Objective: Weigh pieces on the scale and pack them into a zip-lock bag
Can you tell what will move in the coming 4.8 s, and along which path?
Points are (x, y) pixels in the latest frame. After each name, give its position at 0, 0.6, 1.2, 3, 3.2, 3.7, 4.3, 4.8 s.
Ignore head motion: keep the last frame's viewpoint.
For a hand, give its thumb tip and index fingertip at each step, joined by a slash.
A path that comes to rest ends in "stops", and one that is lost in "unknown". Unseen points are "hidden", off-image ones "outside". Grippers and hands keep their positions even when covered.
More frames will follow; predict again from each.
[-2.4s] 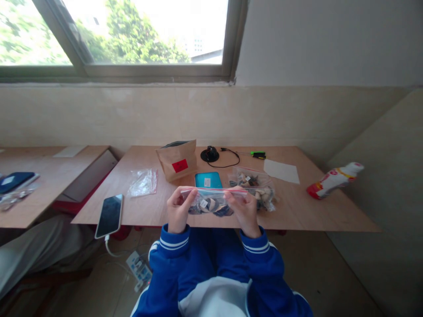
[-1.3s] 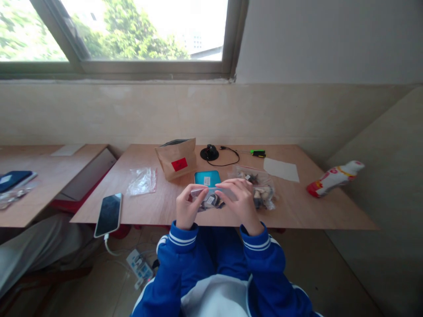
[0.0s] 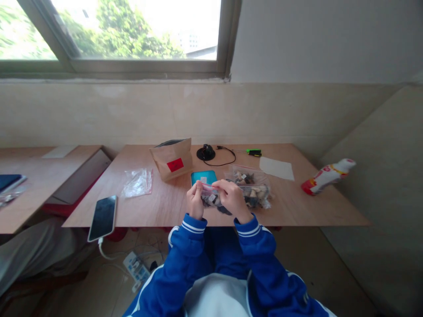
clear zip-lock bag filled with pieces: (214, 197) (247, 187) (243, 180) stops
brown paper pouch with red label: (172, 160) (172, 160) (172, 160) (171, 174) (169, 174) (175, 166) (176, 161) (176, 162)
handful of dark and tan dried slices: hidden hidden hidden hidden (180, 178) (190, 160) (204, 177) (206, 182)
left hand: (201, 181)/(208, 191) (205, 188)/(211, 194) (178, 166)/(178, 157) (184, 186)/(182, 182) (182, 185)/(176, 180) (178, 170)/(170, 166) (171, 154)/(170, 152) (171, 156)/(170, 154)
right hand: (219, 187)/(211, 188) (248, 169)/(245, 167) (237, 184)/(237, 174) (177, 182)/(172, 183) (180, 181)/(176, 183) (183, 165)/(180, 160) (202, 177)/(199, 175) (209, 180)/(210, 170)

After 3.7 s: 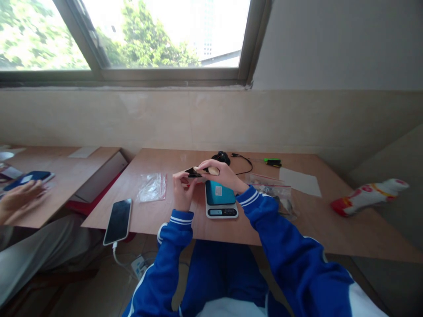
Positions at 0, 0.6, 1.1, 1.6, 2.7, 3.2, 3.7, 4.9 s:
brown paper pouch with red label: (192, 175) (193, 169) (193, 170) (195, 173) (188, 180) (190, 184) (191, 182) (197, 172)
handful of dark and tan dried slices: (210, 171) (220, 187) (221, 192) stops
left hand: (195, 180)/(188, 175) (188, 162)/(188, 159) (188, 164)/(188, 161) (189, 170)/(189, 168) (197, 197)/(202, 196) (197, 203)/(202, 203) (194, 198)/(193, 197) (191, 171)/(188, 171)
right hand: (202, 175)/(199, 170) (218, 187)/(215, 184) (225, 190)/(225, 179) (235, 178)/(233, 169) unknown

